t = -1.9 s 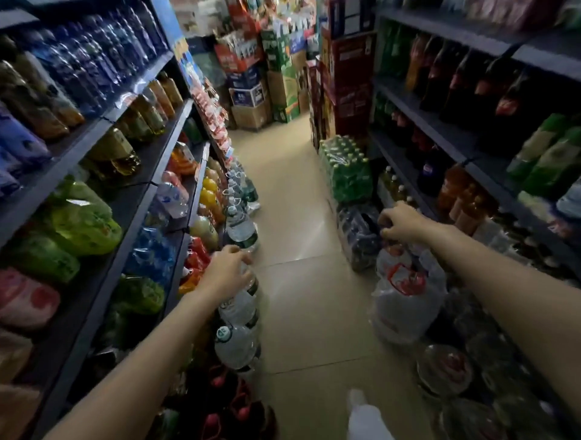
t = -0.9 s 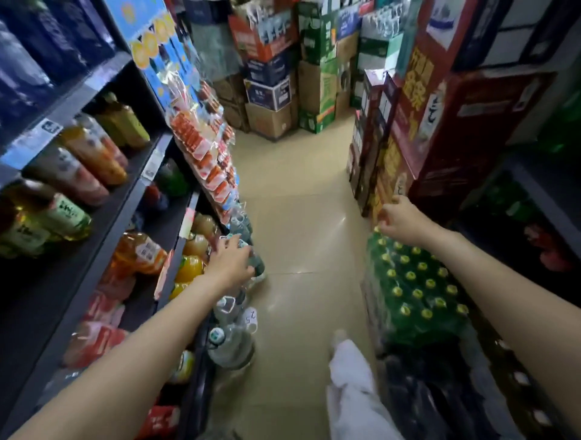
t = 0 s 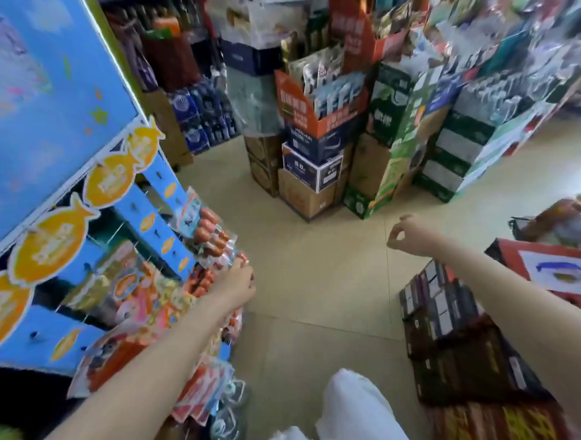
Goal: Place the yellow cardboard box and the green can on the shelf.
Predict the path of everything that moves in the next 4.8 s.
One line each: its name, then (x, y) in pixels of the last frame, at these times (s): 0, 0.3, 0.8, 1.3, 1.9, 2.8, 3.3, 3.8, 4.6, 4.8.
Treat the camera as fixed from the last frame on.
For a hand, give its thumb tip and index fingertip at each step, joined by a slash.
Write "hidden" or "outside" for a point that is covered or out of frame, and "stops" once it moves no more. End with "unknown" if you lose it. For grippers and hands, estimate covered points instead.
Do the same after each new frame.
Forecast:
left hand: (252, 282)/(250, 277) (260, 198)/(258, 194) (201, 130)/(197, 130) (99, 113)/(93, 116) outside outside outside outside outside outside
right hand: (387, 241)/(389, 240) (334, 157)/(332, 157) (231, 74)/(228, 72) (123, 70)/(121, 70) outside outside outside outside outside outside

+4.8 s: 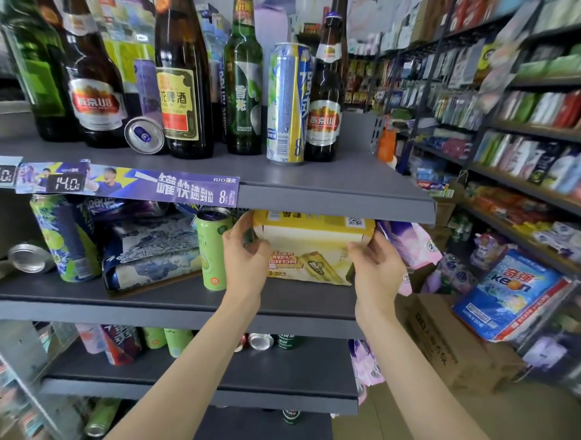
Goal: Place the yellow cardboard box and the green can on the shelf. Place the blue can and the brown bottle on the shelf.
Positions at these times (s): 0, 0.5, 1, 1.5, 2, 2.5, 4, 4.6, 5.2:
yellow cardboard beer box: (310, 247) (306, 241) (306, 237) (294, 237) stops
light green can: (213, 249) (213, 249) (213, 249) (216, 245) (172, 262) (126, 277) outside stops
light blue can: (241, 241) (241, 241) (241, 241) (241, 241) (219, 226) (231, 272) (49, 94) (42, 91) (42, 91)
blue and yellow Strong can: (67, 238) (67, 238) (67, 238) (67, 238) (67, 238) (67, 238) (67, 238) (67, 238) (17, 263)
left hand: (265, 237)/(250, 207) (292, 282)/(270, 238) (248, 296)/(249, 259) (231, 280)/(205, 255) (196, 295)/(166, 270) (165, 309)/(134, 274) (4, 121)/outside (3, 231)/outside (25, 279)/(2, 242)
right hand: (352, 243)/(363, 224) (300, 256)/(348, 226) (310, 263)/(354, 234) (298, 274)/(329, 244) (226, 254)/(237, 214) (236, 306)/(248, 279) (25, 128)/(83, 98) outside (35, 295)/(65, 243)

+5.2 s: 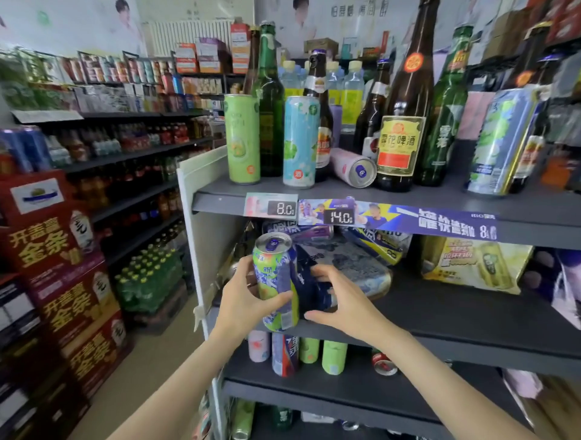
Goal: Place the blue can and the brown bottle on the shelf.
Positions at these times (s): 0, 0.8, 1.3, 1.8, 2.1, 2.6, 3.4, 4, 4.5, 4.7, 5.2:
blue and yellow Strong can: (276, 281) (558, 148) (530, 147) (537, 142) (550, 128) (550, 128) hidden hidden hidden hidden hidden
tall brown bottle with yellow label: (406, 113) (406, 113) (406, 113) (404, 113) (415, 100) (437, 173) outside outside outside outside outside
left hand: (292, 296)/(269, 264) (401, 158)/(395, 142) (396, 168)/(374, 153) (427, 141)/(376, 114) (437, 140)/(390, 107) (412, 290)/(361, 190) outside outside outside outside outside
right hand: (300, 311)/(307, 266) (505, 191)/(580, 141) (496, 173)/(545, 151) (511, 170)/(568, 133) (498, 139)/(537, 96) (387, 210)/(425, 137) outside outside outside outside outside

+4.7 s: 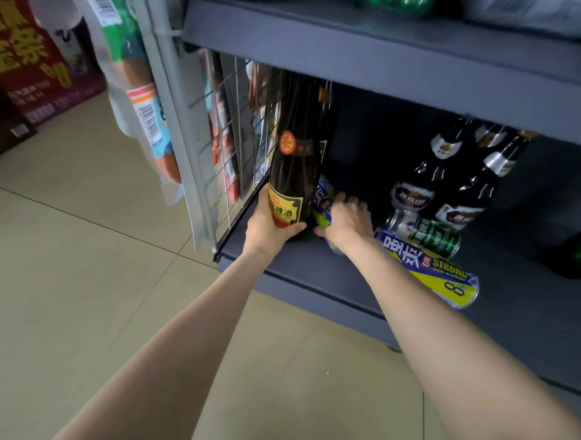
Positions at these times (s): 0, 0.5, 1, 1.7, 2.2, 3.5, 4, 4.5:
tall brown bottle with yellow label: (293, 163) (319, 165) (359, 160) (364, 172) stops
blue and yellow Strong can: (324, 204) (415, 217) (428, 247) (505, 264) (429, 307) hidden hidden hidden
blue and yellow Strong can: (428, 269) (428, 269) (428, 269) (460, 277) (397, 294) hidden hidden hidden
left hand: (304, 224)/(271, 184) (323, 220)/(293, 182) (355, 206)/(327, 172) (411, 255)/(375, 263) (367, 255)/(323, 236) unknown
right hand: (312, 229)/(342, 197) (398, 233)/(421, 216) (413, 264)/(445, 230) (488, 270)/(503, 254) (420, 318)/(422, 298) unknown

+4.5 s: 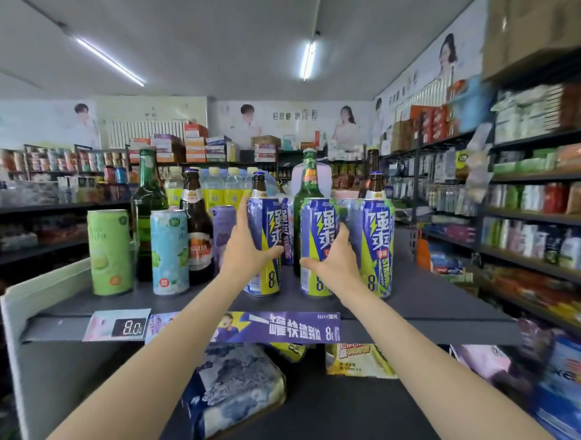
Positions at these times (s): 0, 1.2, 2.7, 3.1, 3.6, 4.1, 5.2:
brown Yanjing bottle with blue cap: (376, 186) (376, 186) outside outside outside outside outside
left hand: (282, 244)/(242, 195) (393, 269)/(346, 232) outside outside outside outside outside
right hand: (298, 257)/(338, 219) (382, 231)/(400, 219) outside outside outside outside outside

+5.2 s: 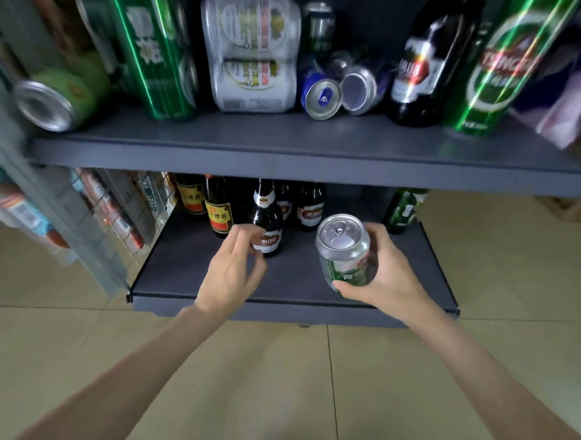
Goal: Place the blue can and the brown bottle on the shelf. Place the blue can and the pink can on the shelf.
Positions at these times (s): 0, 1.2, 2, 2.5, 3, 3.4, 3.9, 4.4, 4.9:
short green and silver Tsingtao can: (344, 251) (430, 81) (432, 76) stops
dark blue RIO can: (319, 89) (319, 89) (328, 94) (299, 103) (250, 128) (245, 122) (243, 133) hidden hidden
pink-purple grape can: (366, 84) (366, 84) (366, 84) (377, 77) (389, 68) (343, 107) (344, 154) hidden hidden
left hand: (260, 250)/(263, 230) (257, 130)/(246, 97) (250, 123)/(224, 74) (310, 130)/(283, 73) (274, 107)/(242, 104) (268, 94)/(237, 100) (273, 62)/(246, 112) unknown
right hand: (331, 283)/(348, 229) (409, 87)/(478, 58) (320, 101)/(355, 71) (313, 26)/outside (328, 89)/(342, 68) (315, 88)/(351, 38) (317, 130)/(360, 86) unknown

